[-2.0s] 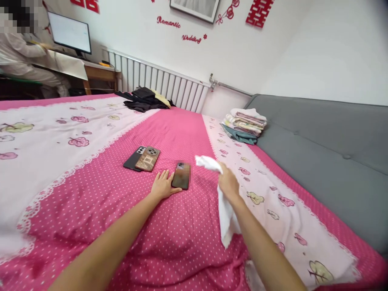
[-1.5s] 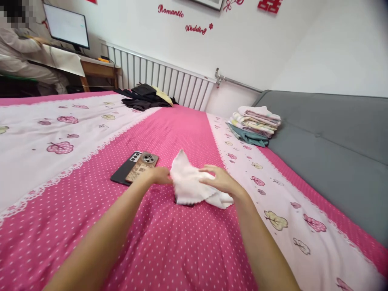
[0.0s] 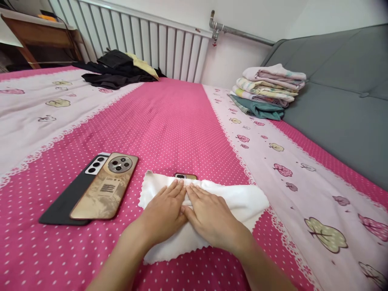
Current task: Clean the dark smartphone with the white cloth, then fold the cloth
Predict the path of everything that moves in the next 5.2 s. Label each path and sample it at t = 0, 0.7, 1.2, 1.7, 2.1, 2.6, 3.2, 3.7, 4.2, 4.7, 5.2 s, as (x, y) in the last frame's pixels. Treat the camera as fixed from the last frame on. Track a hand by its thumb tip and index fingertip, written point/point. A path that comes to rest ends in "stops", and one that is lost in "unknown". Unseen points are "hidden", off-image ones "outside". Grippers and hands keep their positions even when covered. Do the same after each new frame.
white cloth: (200, 214) (194, 222) (197, 200) (199, 209) (192, 201) (189, 199) stops
left hand: (186, 211)/(188, 190) (158, 215)/(161, 197) (151, 198)/(150, 198) (134, 170)/(139, 161) (144, 175)/(140, 172) (153, 180)/(141, 169) (149, 194)/(140, 166) (132, 194)/(136, 169) (153, 182)/(155, 166) (187, 218)/(184, 184) (184, 222)/(179, 180)
right hand: (184, 205)/(186, 187) (222, 221)/(212, 200) (234, 185)/(229, 187) (239, 172)/(238, 176) (218, 191)/(216, 183) (211, 225)/(203, 201) (211, 225)/(203, 203) (210, 224)/(203, 202) (203, 211)/(197, 194) (179, 224)/(184, 182) (186, 230)/(188, 178)

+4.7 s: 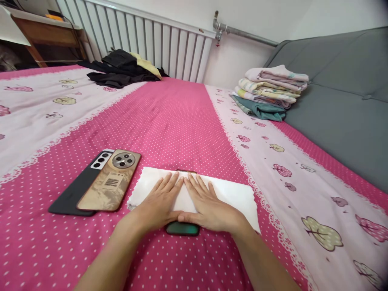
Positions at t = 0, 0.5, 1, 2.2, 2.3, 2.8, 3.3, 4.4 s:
white cloth: (189, 196) (188, 195) (187, 186) (186, 188) (186, 189) (187, 201) (187, 224) (191, 192)
left hand: (186, 212)/(184, 180) (184, 216)/(180, 177) (170, 191)/(178, 175) (160, 190)/(168, 189) (161, 191)/(167, 193) (161, 205)/(163, 209) (159, 229)/(160, 230) (169, 186)/(176, 180)
right hand: (179, 217)/(184, 178) (185, 223)/(188, 175) (196, 194)/(188, 176) (202, 189)/(193, 187) (200, 191)/(195, 191) (200, 209)/(199, 206) (202, 235)/(201, 226) (206, 184)/(200, 182)

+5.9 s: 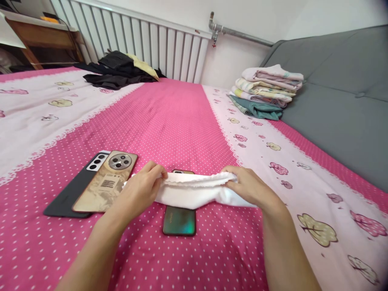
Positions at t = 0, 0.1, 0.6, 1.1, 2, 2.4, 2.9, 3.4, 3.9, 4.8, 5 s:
white cloth: (193, 190) (193, 187) (194, 193) (187, 195) (183, 198) (183, 199) (183, 192) (183, 189) (181, 196) stops
left hand: (160, 177)/(165, 179) (161, 176)/(165, 178) (155, 178)/(159, 178) (158, 184)/(164, 177) (160, 185)/(160, 190) (161, 185)/(163, 184) (157, 181)/(160, 181) (154, 184)/(159, 186) (151, 205)/(156, 203) (159, 199)/(164, 194) (157, 204)/(162, 196)
right hand: (227, 181)/(225, 183) (229, 176)/(225, 176) (228, 172)/(233, 173) (207, 183)/(197, 167) (202, 186)/(204, 188) (203, 189)/(200, 186) (208, 181)/(203, 180) (212, 184)/(207, 185) (208, 208)/(208, 206) (197, 202)/(194, 199) (201, 209)/(195, 201)

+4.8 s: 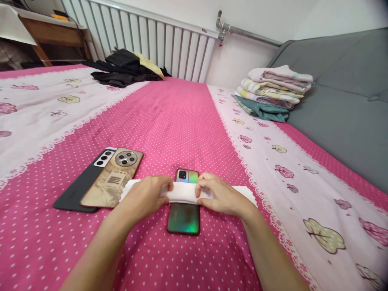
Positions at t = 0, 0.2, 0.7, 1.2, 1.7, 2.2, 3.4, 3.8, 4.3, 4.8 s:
white cloth: (185, 192) (185, 193) (185, 194) (185, 188) (188, 171) (187, 175) (184, 220) (185, 240) (189, 169) (189, 172)
left hand: (163, 196)/(168, 191) (161, 201)/(167, 194) (162, 201)/(167, 196) (164, 195)/(169, 190) (171, 174)/(176, 171) (167, 178)/(174, 175) (152, 218)/(167, 219) (149, 244)/(164, 246) (167, 174)/(173, 168) (171, 176)/(175, 178)
right hand: (202, 202)/(199, 198) (206, 208)/(199, 200) (205, 206)/(200, 200) (206, 198)/(200, 194) (206, 179)/(201, 174) (206, 183)/(200, 178) (210, 230)/(201, 222) (214, 250)/(202, 238) (213, 179)/(205, 170) (204, 177)/(199, 173)

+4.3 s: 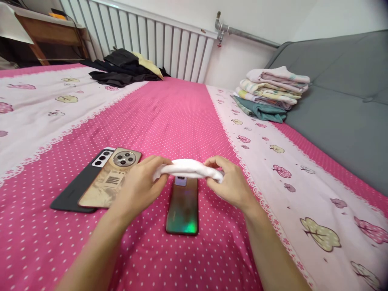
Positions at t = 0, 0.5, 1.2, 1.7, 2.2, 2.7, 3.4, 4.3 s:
white cloth: (188, 169) (188, 172) (185, 177) (185, 178) (184, 174) (184, 175) (185, 188) (185, 180)
dark iridescent smartphone: (183, 203) (183, 203) (183, 212) (184, 211) (185, 194) (184, 180) (185, 169) (185, 169)
left hand: (166, 174)/(172, 169) (169, 176)/(174, 178) (164, 209)/(177, 180) (168, 244)/(179, 180) (174, 217)/(175, 175) (173, 197)/(173, 183) (170, 191)/(168, 196) (163, 188)/(165, 191)
right hand: (211, 179)/(203, 170) (203, 178)/(198, 173) (200, 234)/(192, 174) (197, 253)/(189, 177) (197, 221)/(190, 172) (195, 200)/(188, 176) (197, 195)/(194, 190) (213, 185)/(200, 177)

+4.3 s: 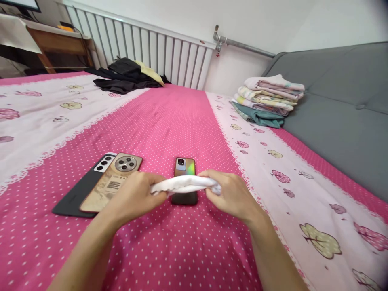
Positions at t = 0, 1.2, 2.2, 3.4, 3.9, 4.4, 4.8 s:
white cloth: (186, 185) (188, 197) (185, 200) (186, 198) (186, 200) stops
left hand: (164, 193)/(166, 196) (169, 197)/(164, 196) (161, 191)/(159, 198) (153, 190)/(158, 192) (154, 194)/(159, 193) (167, 195)/(172, 196) (156, 200)/(167, 201)

